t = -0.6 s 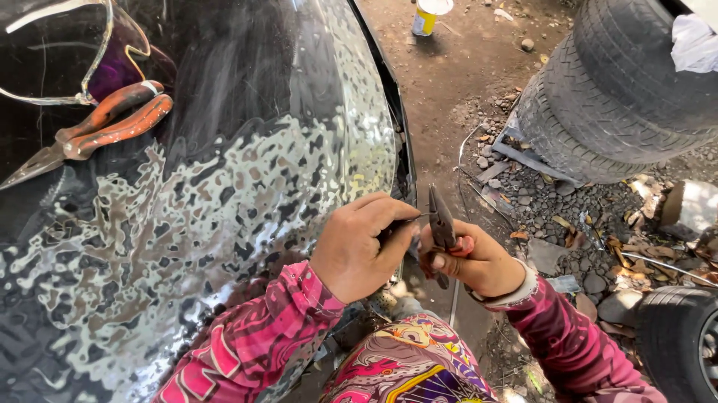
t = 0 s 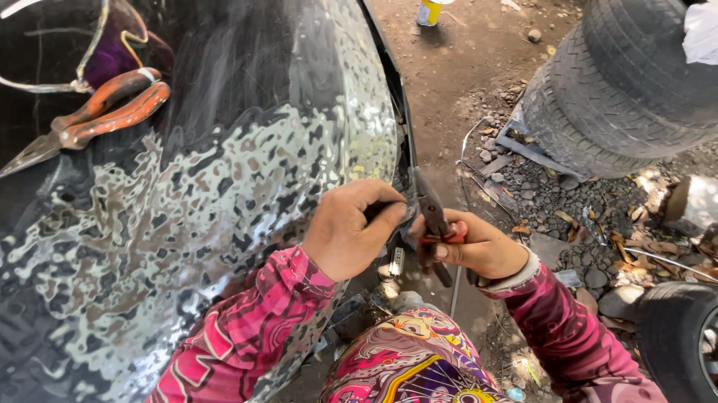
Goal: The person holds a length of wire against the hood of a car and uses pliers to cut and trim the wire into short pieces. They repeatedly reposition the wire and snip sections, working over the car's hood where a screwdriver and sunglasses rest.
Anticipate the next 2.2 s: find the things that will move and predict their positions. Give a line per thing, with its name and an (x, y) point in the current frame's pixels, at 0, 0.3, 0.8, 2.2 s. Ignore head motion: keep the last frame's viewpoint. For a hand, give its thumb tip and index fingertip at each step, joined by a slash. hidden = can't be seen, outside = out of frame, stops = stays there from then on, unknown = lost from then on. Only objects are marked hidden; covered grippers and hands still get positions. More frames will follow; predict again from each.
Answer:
left hand: (402, 211)/(402, 202) (385, 182)/(381, 177) (408, 216)/(407, 197) (406, 226)/(410, 194)
right hand: (439, 254)/(415, 234) (420, 239)/(409, 199) (416, 222)/(423, 176) (424, 233)/(419, 198)

